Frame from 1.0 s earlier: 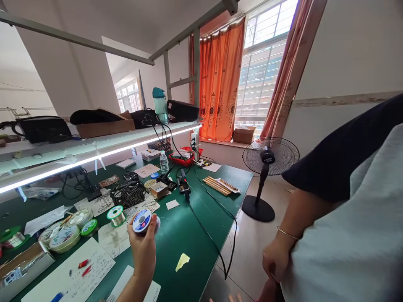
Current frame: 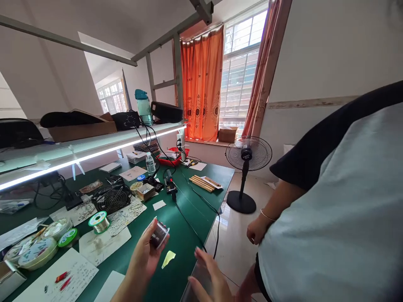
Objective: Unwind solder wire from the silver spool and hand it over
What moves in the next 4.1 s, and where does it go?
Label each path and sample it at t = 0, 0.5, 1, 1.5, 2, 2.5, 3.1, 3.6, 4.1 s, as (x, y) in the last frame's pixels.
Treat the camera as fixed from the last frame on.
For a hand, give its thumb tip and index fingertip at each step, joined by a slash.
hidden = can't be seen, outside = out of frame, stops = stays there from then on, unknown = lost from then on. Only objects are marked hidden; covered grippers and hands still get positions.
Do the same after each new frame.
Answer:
silver solder wire spool with blue label: (159, 234) (173, 237) (165, 244) (168, 250) (166, 251) (166, 260) (165, 276) (169, 268) (166, 259)
left hand: (155, 222)/(157, 221) (167, 231)/(165, 230) (163, 223)/(164, 238) (164, 229)/(166, 242) (162, 239)/(164, 239) (161, 256)/(163, 248) (158, 263)/(164, 260) (162, 280)/(160, 246) (163, 262)/(168, 245)

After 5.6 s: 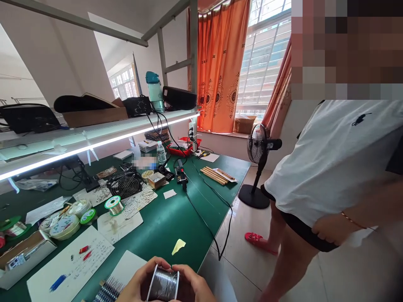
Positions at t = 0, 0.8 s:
silver solder wire spool with blue label: (164, 284) (162, 300)
left hand: outside/(167, 273) outside/(168, 285)
right hand: outside/(165, 270) (177, 286)/(174, 290)

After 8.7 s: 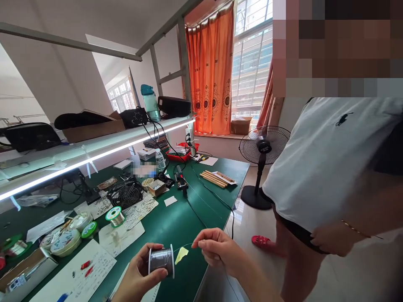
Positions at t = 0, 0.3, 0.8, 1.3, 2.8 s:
silver solder wire spool with blue label: (161, 262) (166, 266) (172, 275) (174, 277) (177, 282)
left hand: (165, 265)/(161, 250) (169, 272)/(166, 253) (168, 254)/(173, 259) (171, 248)/(178, 257) (172, 267)/(174, 265)
right hand: (197, 242)/(194, 247) (198, 232)/(197, 237) (184, 258)/(175, 258) (183, 274)/(181, 282) (200, 262)/(200, 272)

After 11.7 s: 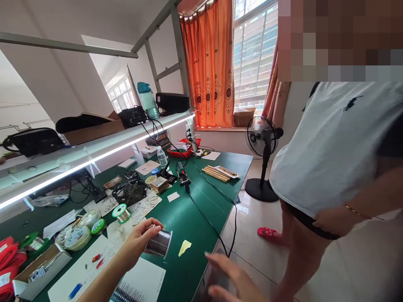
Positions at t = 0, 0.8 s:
silver solder wire spool with blue label: (158, 242) (198, 223)
left hand: (163, 225)/(162, 230) (210, 233)/(209, 232)
right hand: (205, 288)/(200, 257) (200, 219)/(206, 221)

